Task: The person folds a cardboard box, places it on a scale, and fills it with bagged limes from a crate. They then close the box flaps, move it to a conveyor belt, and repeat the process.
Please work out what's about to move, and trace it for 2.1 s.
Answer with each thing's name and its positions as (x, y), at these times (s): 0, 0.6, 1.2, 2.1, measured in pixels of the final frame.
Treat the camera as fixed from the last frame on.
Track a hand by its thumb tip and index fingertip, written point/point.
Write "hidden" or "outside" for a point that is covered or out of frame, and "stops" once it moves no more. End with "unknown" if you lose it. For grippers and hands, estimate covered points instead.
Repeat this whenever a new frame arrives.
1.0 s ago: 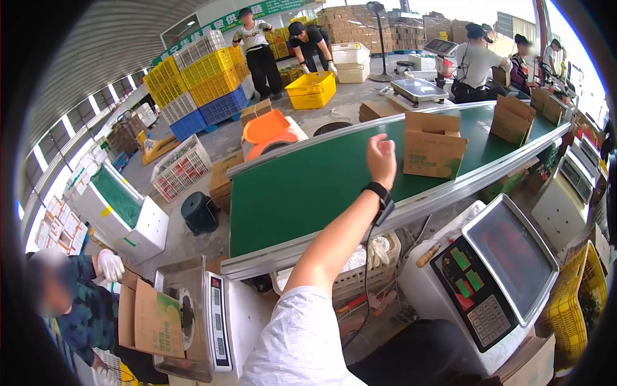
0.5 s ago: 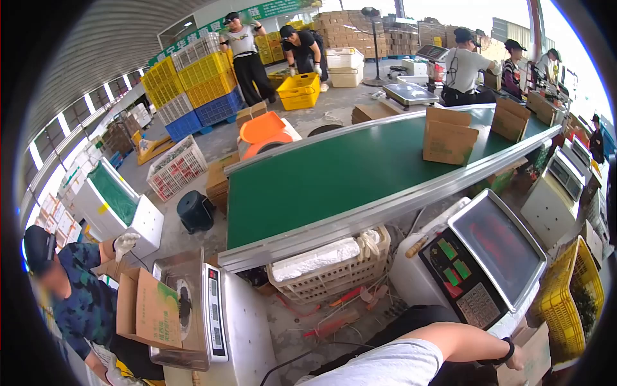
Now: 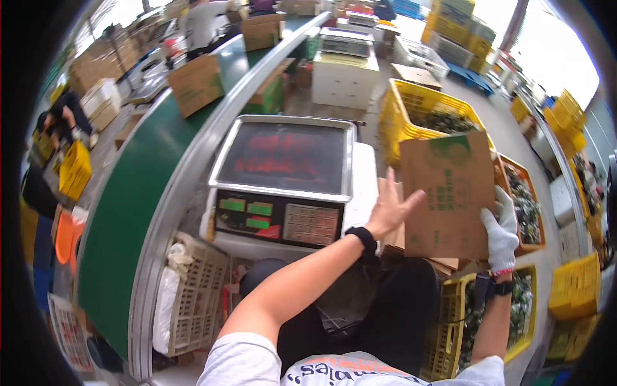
brown cardboard box with green print: (447, 196) (470, 217) (400, 259) (402, 274)
left hand: (423, 198)/(392, 173) (430, 176)/(402, 160) (449, 227)/(447, 188) (445, 216)/(441, 164)
right hand: (486, 212)/(495, 190) (471, 202)/(466, 199) (474, 182)/(476, 177) (475, 232)/(469, 211)

